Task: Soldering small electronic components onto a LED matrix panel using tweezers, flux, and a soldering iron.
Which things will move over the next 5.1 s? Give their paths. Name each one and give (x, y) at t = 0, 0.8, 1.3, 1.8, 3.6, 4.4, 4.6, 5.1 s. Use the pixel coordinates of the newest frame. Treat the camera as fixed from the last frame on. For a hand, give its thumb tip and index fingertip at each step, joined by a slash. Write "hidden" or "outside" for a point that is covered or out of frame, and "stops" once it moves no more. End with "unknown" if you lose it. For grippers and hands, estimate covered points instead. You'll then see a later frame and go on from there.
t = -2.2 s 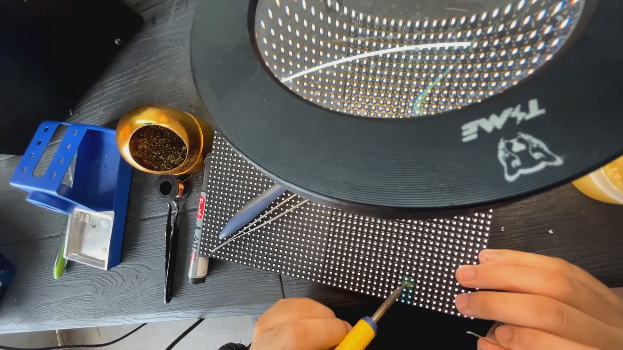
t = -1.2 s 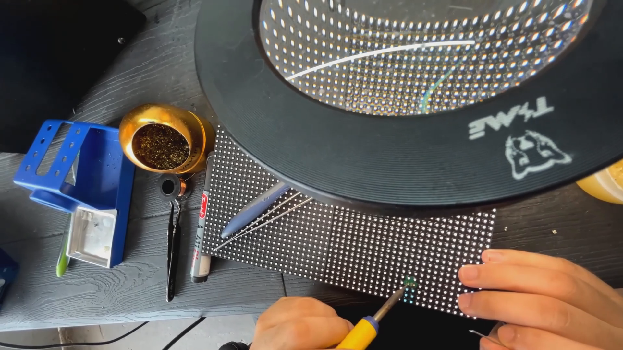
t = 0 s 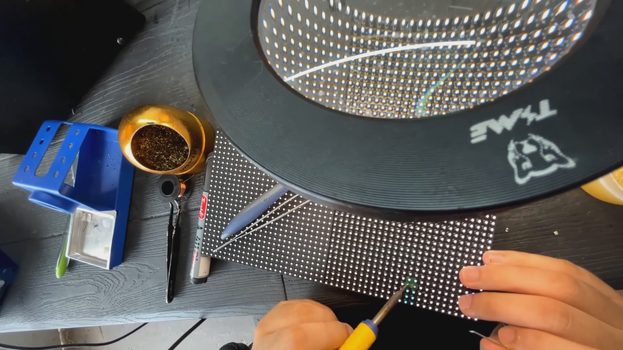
left hand: (360, 331)/(354, 338) (359, 331)/(351, 338) outside (344, 349)/outside (339, 346)/outside (337, 348)/outside (339, 349)/outside outside
right hand: (483, 349)/(501, 335) (480, 347)/(499, 336) (469, 344)/(497, 334) stops

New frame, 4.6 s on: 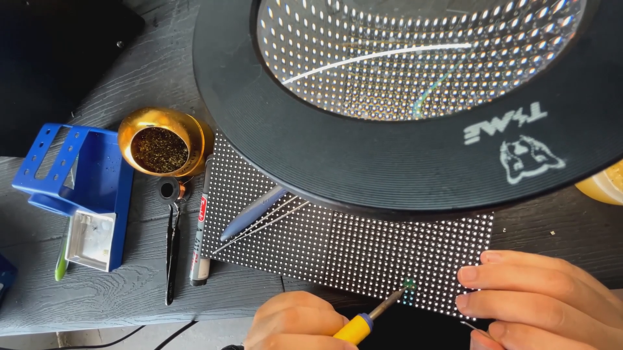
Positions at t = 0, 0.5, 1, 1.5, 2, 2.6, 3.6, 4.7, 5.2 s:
yellow and blue soldering iron: (359, 326) (360, 324) (360, 323) (357, 325) (351, 323) (349, 340) (356, 343) (366, 338) (368, 334)
left hand: (339, 348)/(347, 349) (344, 348)/(351, 349) (343, 346)/outside outside/(346, 349) outside/(298, 345) outside outside outside (366, 344)/outside
right hand: (469, 341)/(494, 331) (468, 340)/(495, 332) (469, 339)/(496, 331) (470, 338)/(498, 333) (469, 338)/(500, 330) (464, 326)/(474, 315) (463, 321)/(476, 315) (468, 322)/(477, 315) (463, 316)/(473, 314)

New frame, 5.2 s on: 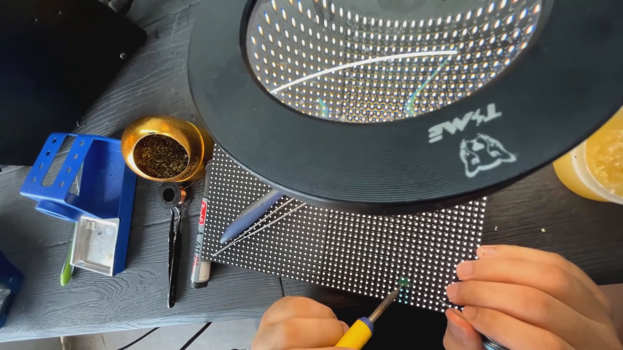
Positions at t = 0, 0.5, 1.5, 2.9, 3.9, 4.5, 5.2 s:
yellow and blue soldering iron: (360, 330) (360, 330) (358, 332) (366, 332) outside outside outside
small blue solder wire spool: (494, 345) (492, 345) (493, 346) (496, 347) outside (358, 232) (231, 313)
left hand: (358, 339)/outside (355, 339)/outside (354, 339)/outside (362, 349)/outside outside outside outside
right hand: (452, 311)/(462, 310) (451, 311)/(464, 312) (451, 314)/(462, 310) (453, 313)/(466, 310) (546, 349)/(562, 342) (368, 201)/(372, 168) outside/(166, 329)

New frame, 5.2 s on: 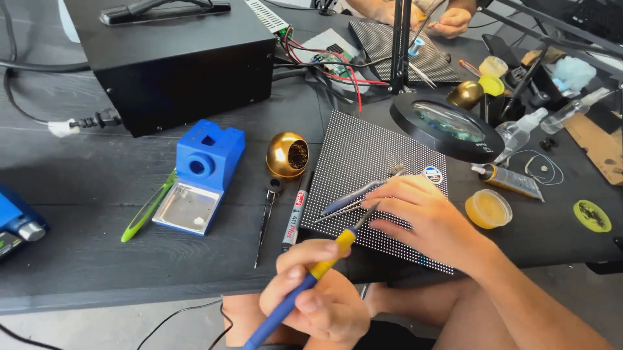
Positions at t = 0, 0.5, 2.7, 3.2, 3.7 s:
yellow and blue soldering iron: (308, 283) (317, 282) hidden hidden (406, 319)
silver tweezers: (343, 210) (363, 214) (470, 263) stops
right hand: (373, 223)/(367, 206) (393, 222)/(396, 220) (453, 227)/(436, 230) stops

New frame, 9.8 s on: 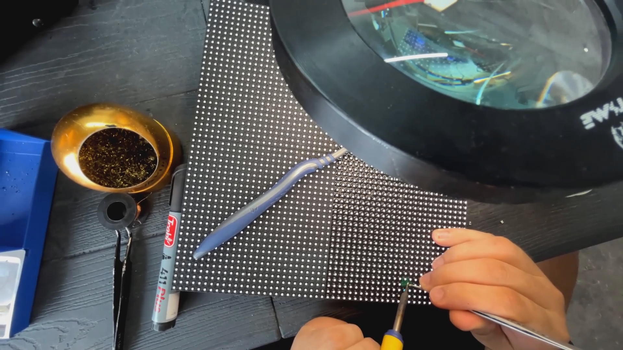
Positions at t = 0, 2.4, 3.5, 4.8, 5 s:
left hand: (376, 342)/outside (352, 340)/outside (366, 347)/outside (360, 342)/outside (368, 347)/outside

